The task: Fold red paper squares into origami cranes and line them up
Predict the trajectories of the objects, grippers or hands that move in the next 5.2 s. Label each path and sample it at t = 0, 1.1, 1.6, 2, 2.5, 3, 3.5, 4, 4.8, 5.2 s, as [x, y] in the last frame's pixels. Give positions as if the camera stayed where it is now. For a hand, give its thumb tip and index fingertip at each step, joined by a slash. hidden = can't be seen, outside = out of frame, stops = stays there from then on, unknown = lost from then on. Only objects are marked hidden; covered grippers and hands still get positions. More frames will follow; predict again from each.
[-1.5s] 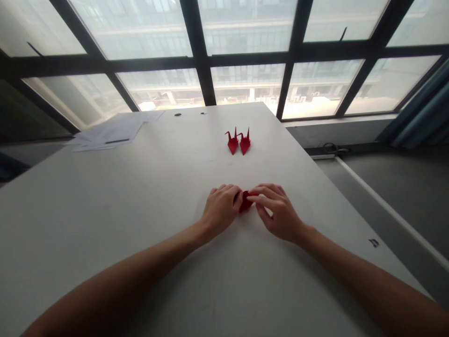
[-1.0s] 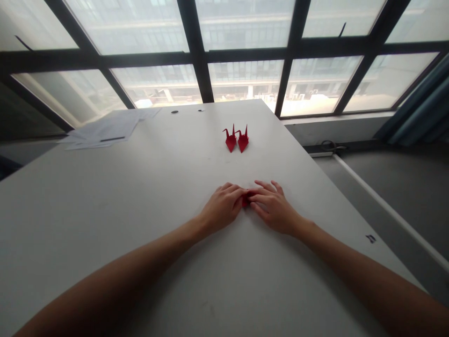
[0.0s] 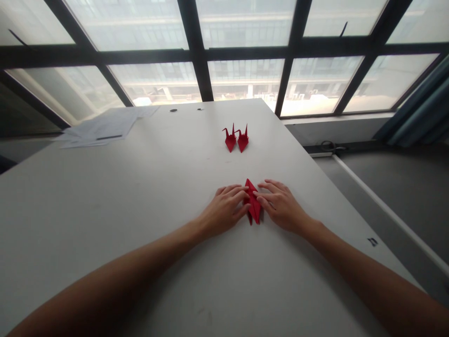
left hand: [249, 206]/[253, 199] [237, 204]/[255, 196] [238, 205]/[255, 198] [239, 205]/[255, 196] [238, 204]/[255, 197] [243, 203]/[255, 197] [246, 204]/[253, 198] [245, 197]/[248, 199] [246, 210]/[255, 194] [251, 217]/[255, 195]
right hand: [258, 198]/[251, 194] [268, 198]/[252, 194] [265, 194]/[253, 187] [250, 205]/[246, 189] [267, 195]/[257, 183] [266, 201]/[250, 197] [259, 203]/[251, 201] [258, 194]/[253, 190] [249, 218]/[249, 193] [247, 219]/[249, 193]

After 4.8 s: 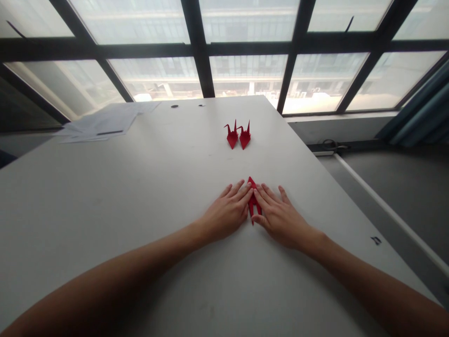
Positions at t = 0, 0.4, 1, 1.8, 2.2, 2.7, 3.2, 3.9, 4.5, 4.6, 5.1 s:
partly folded red origami paper: [253, 199] [254, 199] [255, 199] [254, 199] [253, 198] [253, 198] [256, 195] [258, 198] [257, 200] [258, 200] [263, 198]
left hand: [249, 207]/[257, 191] [253, 214]/[258, 192] [252, 212]/[258, 192] [254, 214]/[257, 191] [250, 211]/[251, 191] [242, 201]/[259, 197] [252, 204]/[261, 196] [258, 213]/[263, 203] [255, 207]/[260, 199] [255, 208]/[260, 201] [258, 213]/[265, 199]
right hand: [251, 215]/[251, 191] [250, 217]/[252, 190] [253, 207]/[254, 185] [250, 216]/[253, 188] [250, 216]/[254, 189] [267, 200]/[253, 189] [267, 202]/[253, 204] [268, 197]/[255, 196] [267, 198]/[259, 202] [268, 193]/[261, 195] [266, 195]/[267, 194]

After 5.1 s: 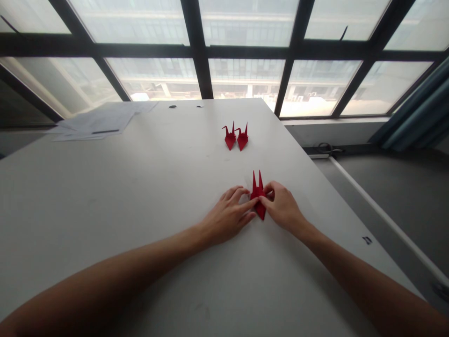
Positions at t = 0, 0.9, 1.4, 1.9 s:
partly folded red origami paper: [259, 198] [248, 196] stops
left hand: [254, 214]/[261, 200] [249, 190]/[247, 197] stops
right hand: [263, 196]/[264, 195] [250, 191]/[253, 198] stops

